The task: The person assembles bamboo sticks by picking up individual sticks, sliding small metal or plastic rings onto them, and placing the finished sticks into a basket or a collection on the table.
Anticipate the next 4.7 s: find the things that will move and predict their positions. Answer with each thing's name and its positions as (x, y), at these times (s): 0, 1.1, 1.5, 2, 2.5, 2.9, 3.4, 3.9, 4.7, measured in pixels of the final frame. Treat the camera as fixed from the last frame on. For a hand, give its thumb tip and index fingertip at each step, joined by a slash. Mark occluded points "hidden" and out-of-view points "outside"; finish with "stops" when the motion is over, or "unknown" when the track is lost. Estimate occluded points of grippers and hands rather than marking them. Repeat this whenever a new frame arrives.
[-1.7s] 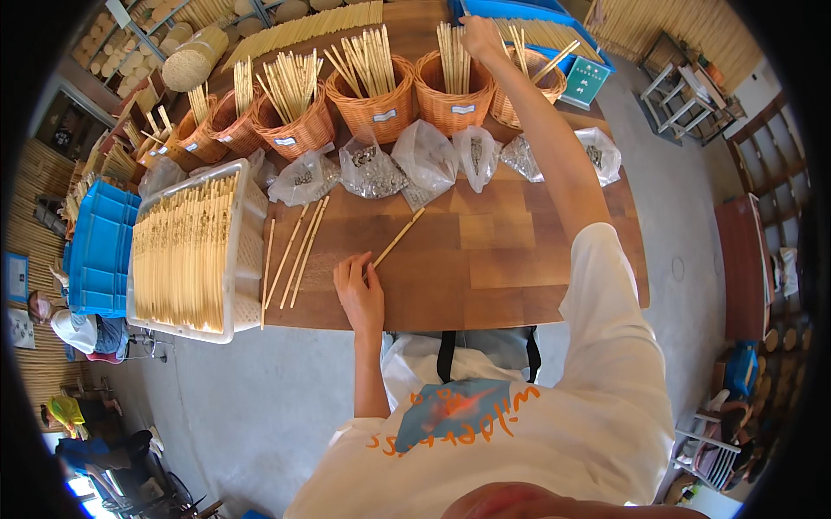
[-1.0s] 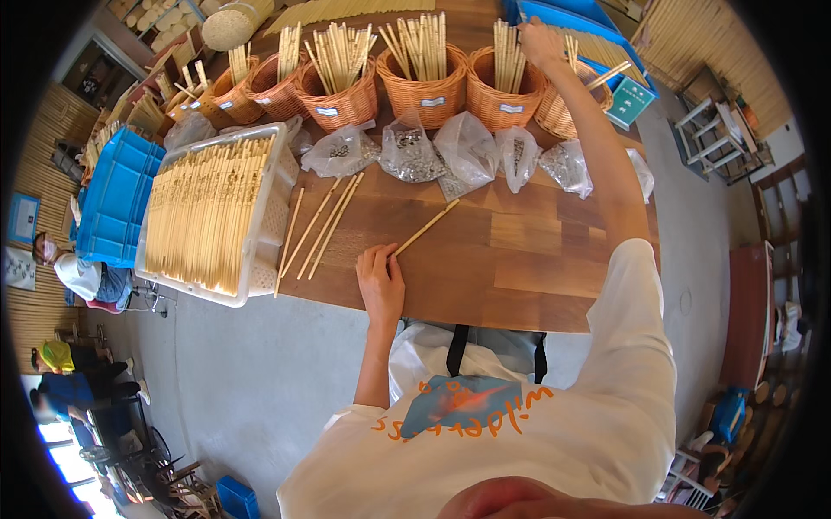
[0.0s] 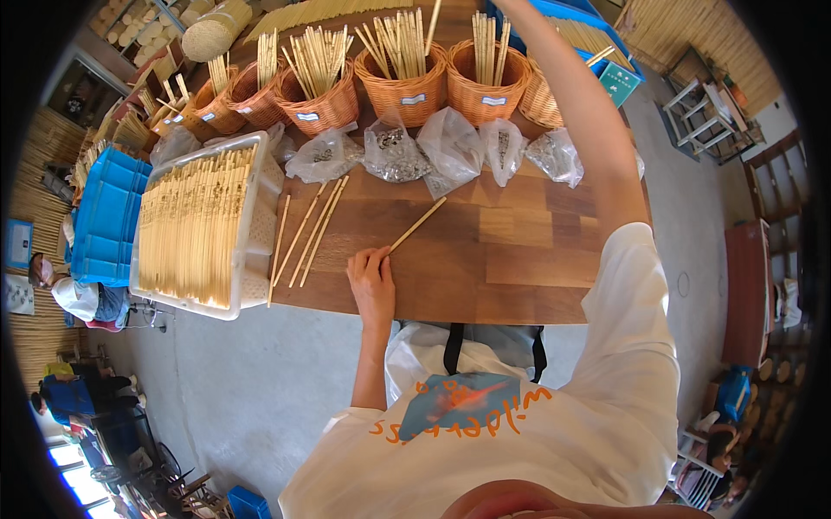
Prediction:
bamboo stick: (435, 18) (425, 42) hidden hidden hidden hidden hidden hidden hidden
bamboo stick: (412, 230) (399, 220) (352, 222) (357, 218) (360, 217) (370, 210) (371, 208) (381, 212) (391, 236)
left hand: (387, 260)/(387, 249) (372, 254)/(372, 244) (334, 266)/(334, 255) (338, 262)/(336, 252) (341, 261)/(340, 249) (350, 254)/(349, 241) (348, 254)/(348, 242) (349, 258)/(349, 246) (342, 279)/(347, 263)
right hand: outside (424, 19)/(429, 15) (387, 119)/(390, 121) (398, 137)/(398, 137) (390, 126)/(394, 122) (393, 127)/(389, 122) (400, 149)/(394, 141) (419, 173)/(417, 163) (444, 199)/(437, 188)

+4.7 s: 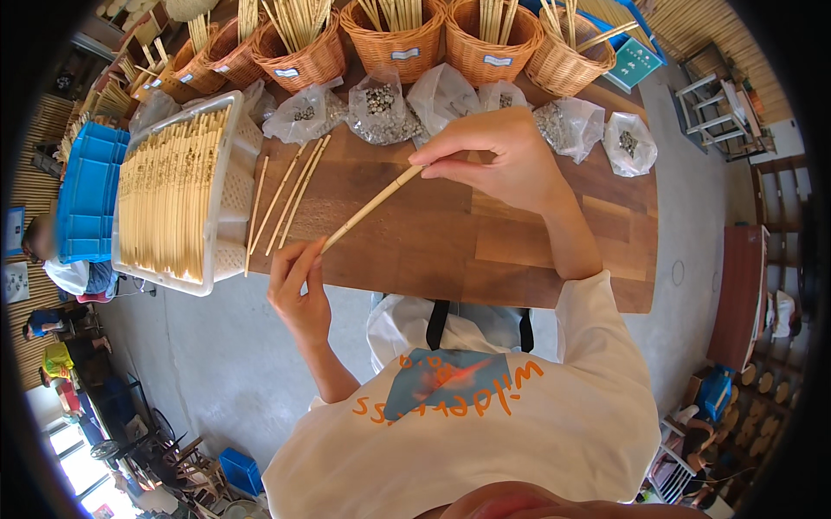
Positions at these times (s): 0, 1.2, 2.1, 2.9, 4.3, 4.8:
bamboo stick: (277, 197) (277, 197) (280, 194) (331, 199) (350, 77) hidden
left hand: (315, 254)/(319, 238) (312, 217)/(297, 195) (285, 188)/(279, 183) (332, 200)/(329, 198) (321, 205)/(284, 188) (272, 220)/(256, 209)
right hand: (427, 172)/(418, 159) outside (372, 80)/(377, 82) (374, 115)/(364, 106) (413, 8)/outside outside

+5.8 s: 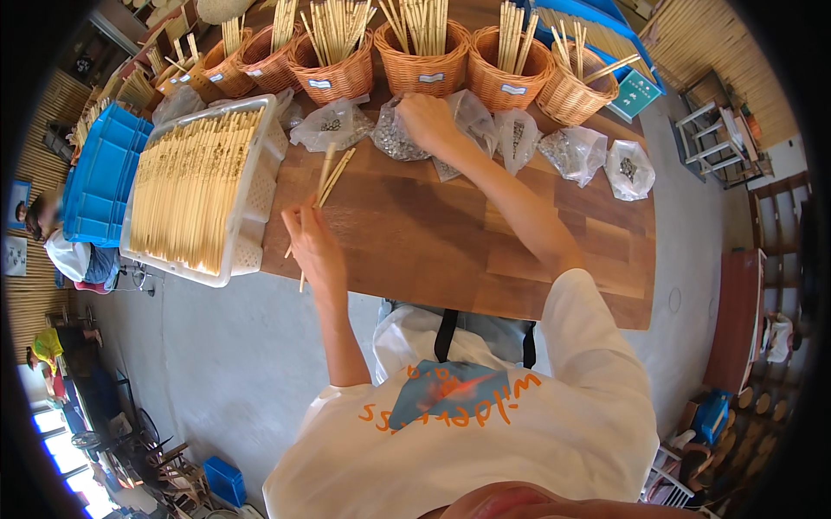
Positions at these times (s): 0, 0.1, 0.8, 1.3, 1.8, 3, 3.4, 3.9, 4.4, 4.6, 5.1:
bamboo stick: (316, 214) (341, 214) (361, 211) (360, 198) (368, 194) (367, 199) (374, 209) (385, 208) (398, 215) (402, 221) (389, 206)
left hand: (317, 214)/(315, 199) (340, 213)/(341, 197) (363, 211)/(364, 195) (359, 207)/(356, 190) (365, 206)/(361, 189) (359, 218)/(356, 192) (369, 217)/(366, 195) (381, 220)/(380, 199) (388, 227)/(396, 208) (395, 232)/(405, 212) (372, 225)/(372, 202)
right hand: (408, 116)/(411, 118) (407, 118)/(410, 119) (406, 116)/(407, 114) (390, 122)/(389, 122) (386, 127)/(391, 125) (389, 136)/(400, 136) (385, 146)/(394, 138) (413, 137)/(412, 132) (430, 152)/(419, 150) (441, 157)/(427, 150) (448, 155)/(434, 147)

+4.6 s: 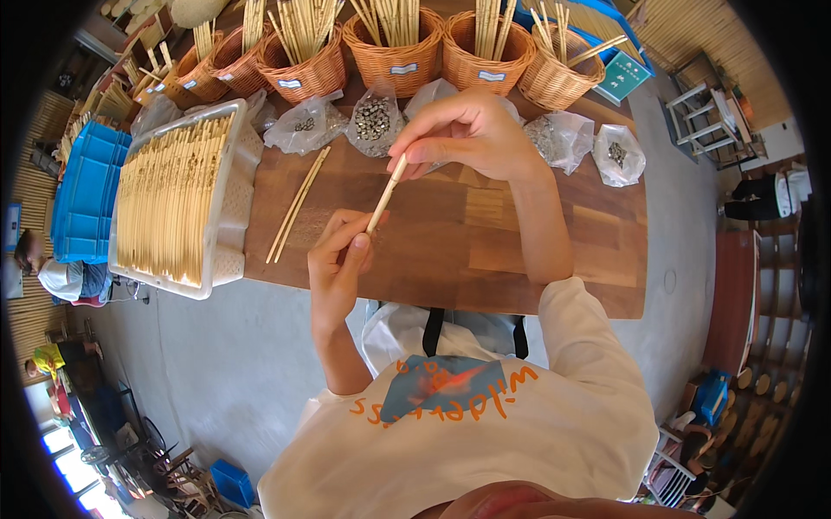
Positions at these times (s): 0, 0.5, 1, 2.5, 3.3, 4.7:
bamboo stick: (373, 224) (356, 211) (371, 220) hidden hidden hidden
left hand: (369, 234)/(378, 213) (344, 229)/(340, 207) (362, 233)/(363, 209) (302, 211)/(288, 192) (278, 238)/(280, 226) (317, 201)/(312, 201)
right hand: (408, 155)/(393, 149) (415, 154)/(399, 146) (419, 153)/(406, 144) outside (745, 122)/(752, 126) (376, 98)/(372, 94)

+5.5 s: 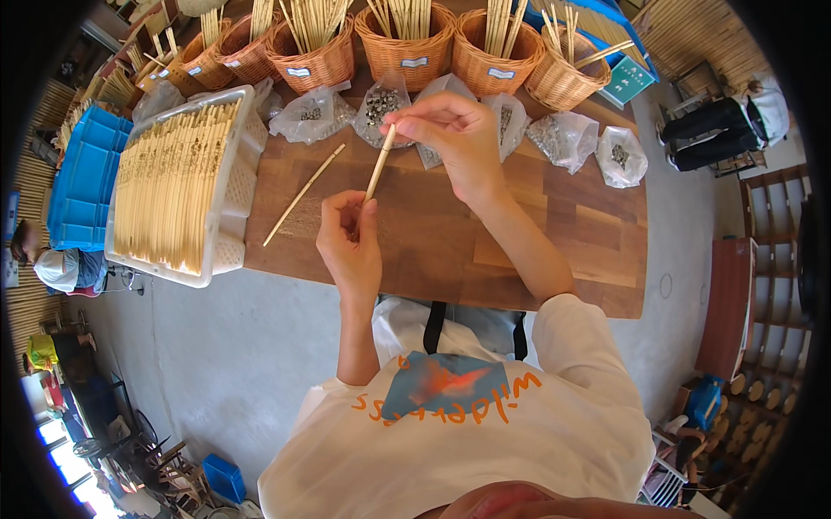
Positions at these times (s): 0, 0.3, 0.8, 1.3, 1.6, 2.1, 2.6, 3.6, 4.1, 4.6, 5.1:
bamboo stick: (367, 199) (374, 207) (379, 214) (373, 210) (410, 76) hidden hidden hidden hidden hidden hidden
bamboo stick: (301, 195) (301, 195) (301, 195) (301, 195) (301, 195) (301, 195) (302, 193) (324, 196) (343, 190) (355, 200) (359, 205)
small metal cap: (393, 125) (415, 128) (430, 138) (407, 133) outside hidden hidden hidden hidden hidden hidden
small metal cap: hidden hidden hidden hidden hidden hidden hidden (384, 83) (380, 120) (404, 135) (413, 140)
left hand: (370, 200)/(363, 198) (375, 209)/(367, 207) (379, 219)/(365, 217) (371, 219)/(358, 213) (329, 203)/(299, 184) (310, 216)/(300, 199) (319, 208)/(315, 195) (325, 193)/(321, 191) (343, 195)/(338, 190) (350, 204)/(349, 197) (355, 207)/(352, 201)
right hand: (403, 123)/(403, 114) (413, 134)/(418, 122) (430, 147)/(426, 130) (397, 177)/(401, 123) (474, 25)/outside outside (398, 17)/(399, 13) (391, 90)/(387, 83) (386, 118)/(378, 114) (409, 135)/(401, 130) (417, 137)/(408, 135)

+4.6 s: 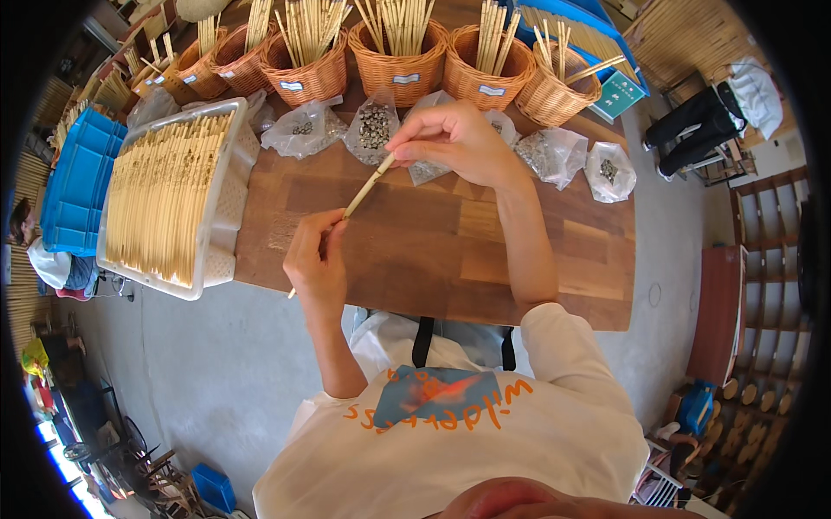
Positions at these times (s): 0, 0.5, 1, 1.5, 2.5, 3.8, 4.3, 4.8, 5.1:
bamboo stick: (344, 218) (348, 223) (346, 219) (350, 222) (365, 212) (416, 6) hidden hidden hidden
small metal cap: (393, 154) (402, 160) (390, 157) (403, 159) (411, 150) hidden hidden hidden hidden
left hand: (339, 222)/(338, 215) (344, 225)/(341, 219) (344, 221)/(341, 216) (351, 223)/(347, 217) (366, 218)/(356, 214) (333, 247)/(335, 242) (333, 247)/(338, 242) (347, 246)/(350, 238) (416, 195)/(423, 189)
right hand: (399, 155)/(390, 149) (406, 157)/(397, 155) (395, 158)/(387, 152) (410, 164)/(401, 156) (387, 200)/(372, 192) outside/(422, 8) (415, 16)/(439, 23) (421, 235)/(443, 229) (433, 231)/(448, 231)

